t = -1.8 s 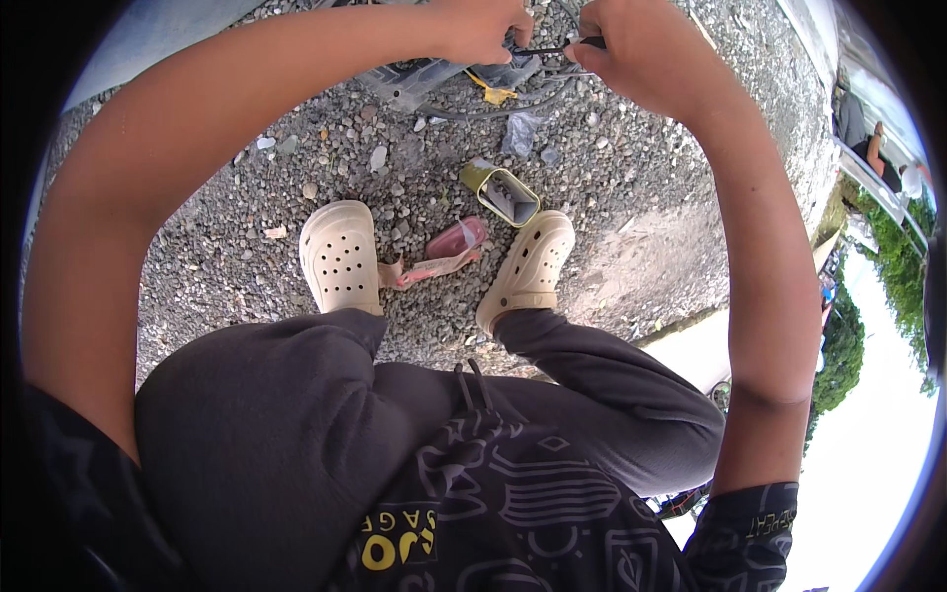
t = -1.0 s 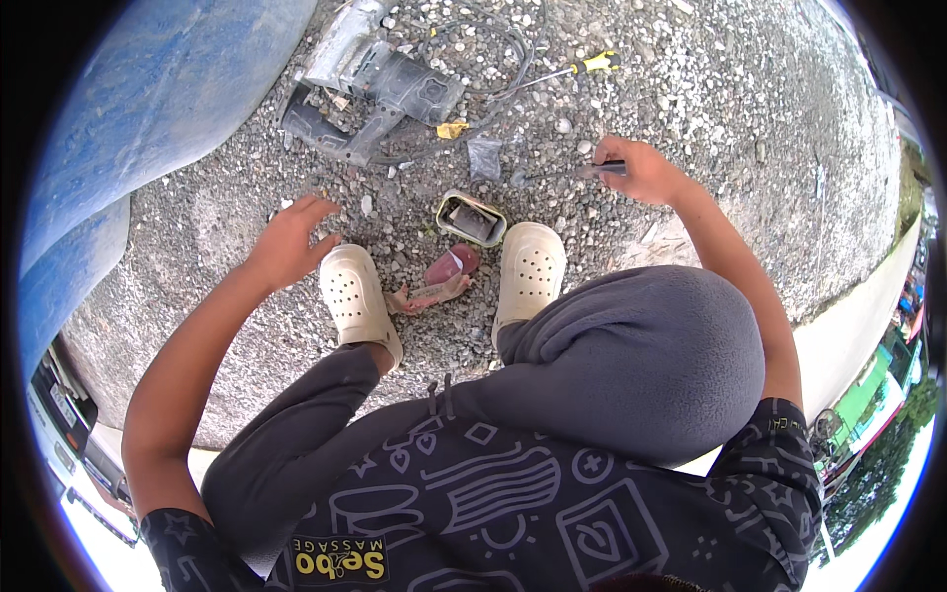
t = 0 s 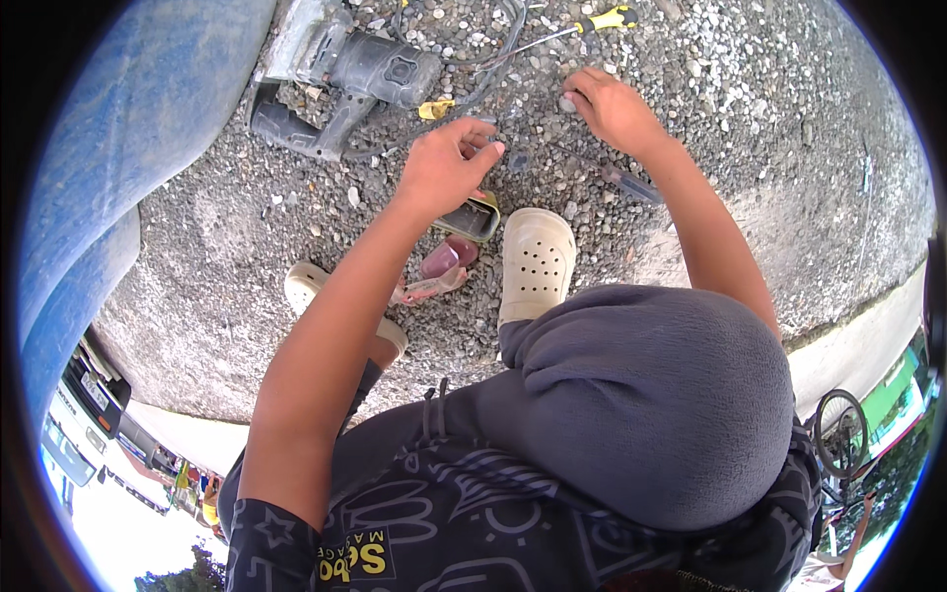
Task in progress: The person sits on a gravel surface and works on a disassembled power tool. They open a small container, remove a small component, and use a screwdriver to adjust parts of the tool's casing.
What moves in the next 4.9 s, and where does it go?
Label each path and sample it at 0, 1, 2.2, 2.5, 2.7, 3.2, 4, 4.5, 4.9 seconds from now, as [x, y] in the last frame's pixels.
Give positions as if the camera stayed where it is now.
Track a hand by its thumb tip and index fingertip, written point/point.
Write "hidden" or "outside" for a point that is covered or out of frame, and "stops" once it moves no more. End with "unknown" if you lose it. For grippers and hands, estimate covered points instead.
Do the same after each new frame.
left hand: [499, 151]/[488, 135] [473, 126]/[462, 100] [421, 88]/[399, 58] [422, 90]/[400, 61] [421, 90]/[398, 65] [421, 90]/[392, 75] [415, 92]/[395, 69] stops
right hand: [570, 95]/[571, 89] [588, 91]/[593, 88] [526, 106]/[530, 98] [522, 110]/[525, 99] [519, 109]/[522, 100] [458, 89]/[454, 75] [424, 74]/[420, 64] [428, 83]/[425, 70] [421, 61]/[418, 54]

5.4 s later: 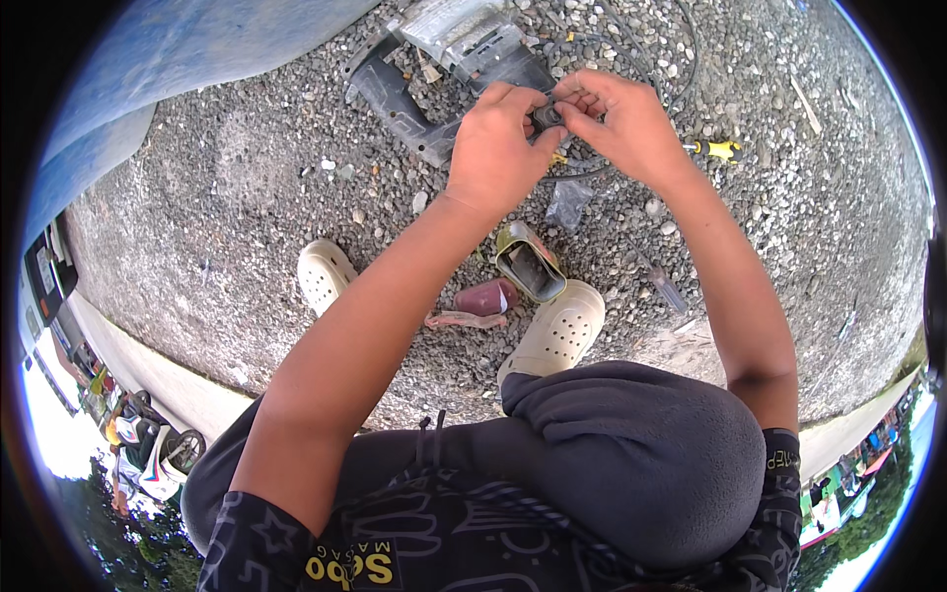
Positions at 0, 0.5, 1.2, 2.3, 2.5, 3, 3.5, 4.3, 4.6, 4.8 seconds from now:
yellow and black handled screwdriver: [704, 148] [704, 148] [704, 148] [700, 144] [748, 164] [705, 144] [694, 135] [633, 95] [614, 94] [621, 85]
right hand: [566, 112]/[562, 99] [566, 107]/[562, 99] [566, 109]/[562, 99] [716, 155]/[702, 130] [757, 179]/[746, 153] [730, 155]/[711, 123] [727, 146]/[694, 110] [666, 96]/[661, 55] [627, 85]/[634, 44] [673, 80]/[661, 42]

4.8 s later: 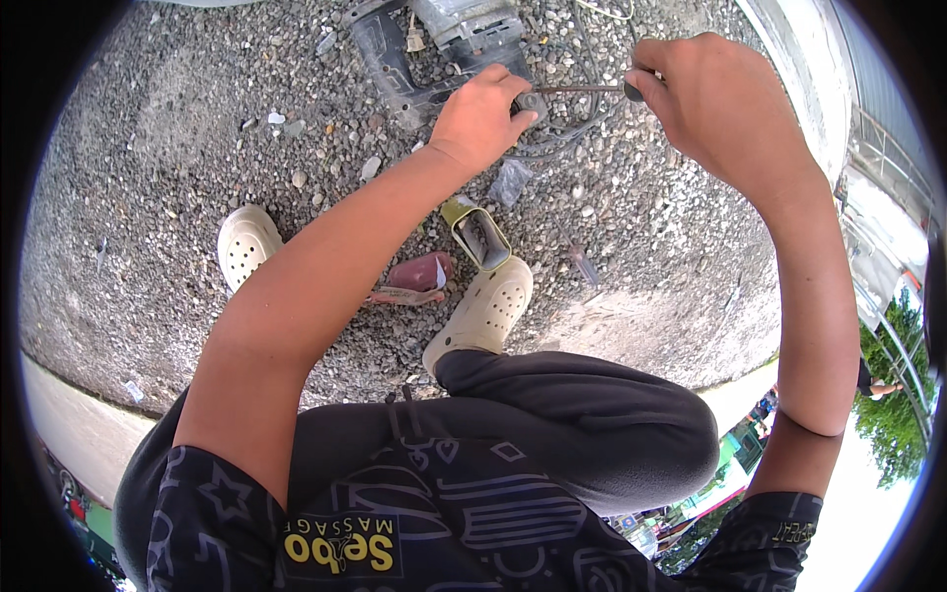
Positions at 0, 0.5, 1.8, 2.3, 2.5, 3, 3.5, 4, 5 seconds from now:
yellow and black handled screwdriver: [632, 90] [635, 91] [628, 90] [633, 94] [631, 93] [630, 103] [621, 93] [649, 106] [644, 201]
right hand: [663, 95]/[664, 70] [649, 98]/[660, 85] [637, 96]/[647, 81] [634, 98]/[640, 80] [637, 98]/[652, 88] [622, 97]/[667, 109] [656, 105]/[644, 92] [651, 105]/[657, 95] [645, 197]/[652, 190]

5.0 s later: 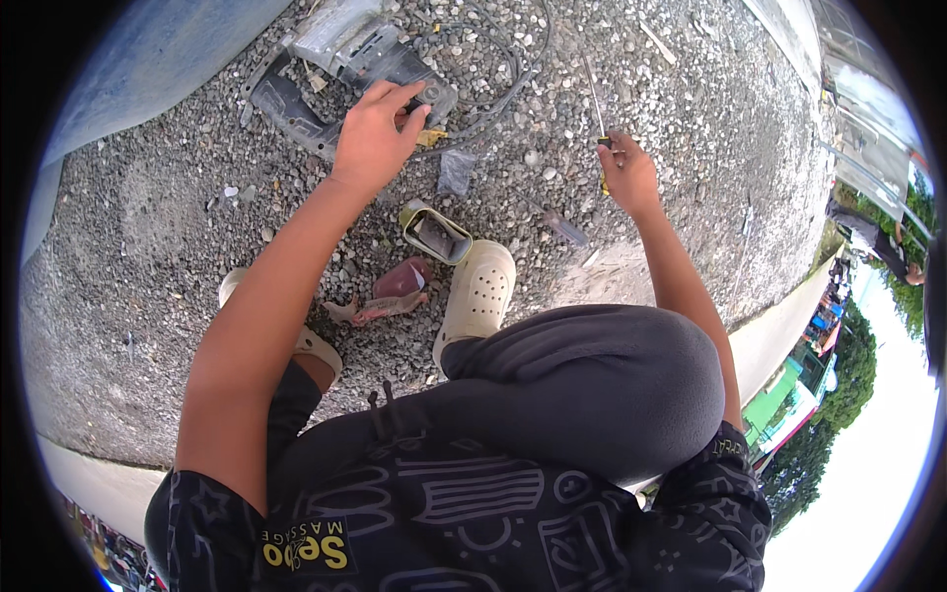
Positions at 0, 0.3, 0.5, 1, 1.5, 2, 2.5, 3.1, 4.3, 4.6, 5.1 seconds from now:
left hand: [426, 111]/[423, 85] [419, 107]/[417, 84] [418, 108]/[414, 85] [394, 111]/[399, 82] [372, 90]/[385, 69] [387, 98]/[392, 82] [408, 88]/[417, 80] [420, 106]/[442, 81] [417, 111]/[444, 95] stops
right hand: [602, 141]/[609, 131] [539, 162]/[539, 157] [525, 157]/[527, 153] [523, 159]/[524, 153] [561, 108]/[562, 100] [553, 147]/[549, 135] [442, 134]/[442, 124] [454, 130]/[455, 127] [443, 118]/[449, 112] stops

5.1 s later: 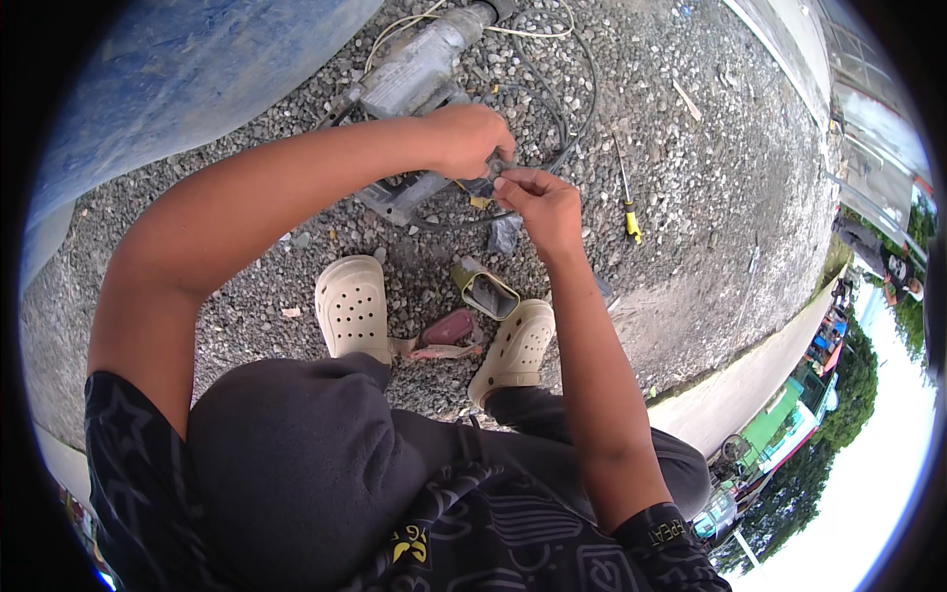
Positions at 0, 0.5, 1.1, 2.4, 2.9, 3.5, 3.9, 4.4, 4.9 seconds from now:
yellow and black handled screwdriver: [629, 209] [629, 209] [629, 210] [606, 222] [599, 219] [600, 213] [601, 212] [581, 211] [587, 209]
right hand: [500, 183]/[501, 177] [498, 180]/[504, 180] [613, 217]/[639, 208] [625, 237]/[613, 211] [616, 231]/[607, 211] [619, 228]/[606, 204] [622, 226]/[604, 201] [603, 231]/[598, 217] [611, 223]/[620, 226]

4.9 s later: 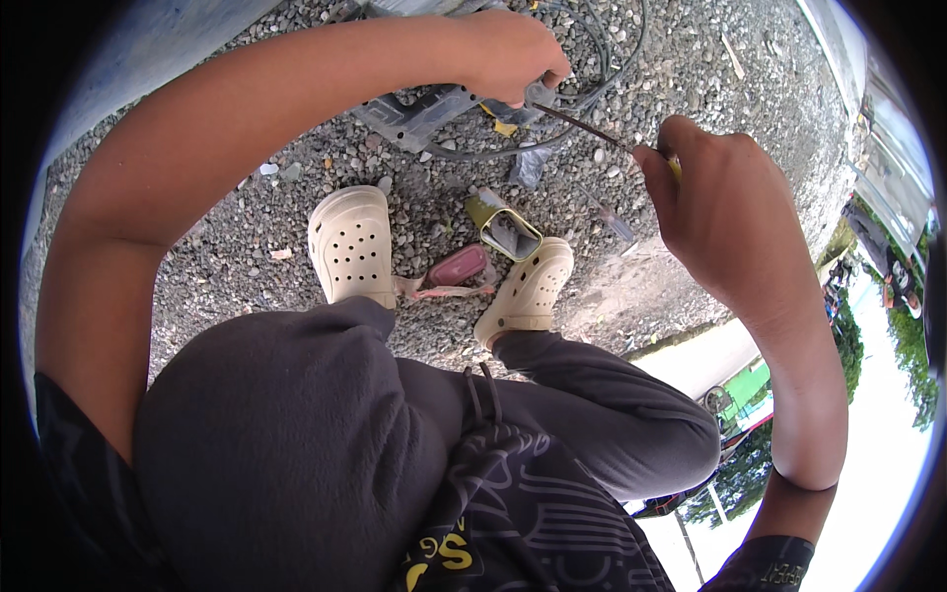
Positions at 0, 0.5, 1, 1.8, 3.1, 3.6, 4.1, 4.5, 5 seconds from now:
yellow and black handled screwdriver: [651, 158] [647, 147] [646, 146] [656, 163] [645, 108] [663, 107] [667, 122] [676, 195] [662, 184]
right hand: [676, 179]/[685, 184] [660, 166]/[683, 159] [659, 155]/[689, 156] [663, 169]/[681, 177] [679, 127]/[681, 122] [673, 119]/[678, 101] [673, 132]/[684, 120] [682, 213]/[681, 187] [672, 199]/[669, 174]

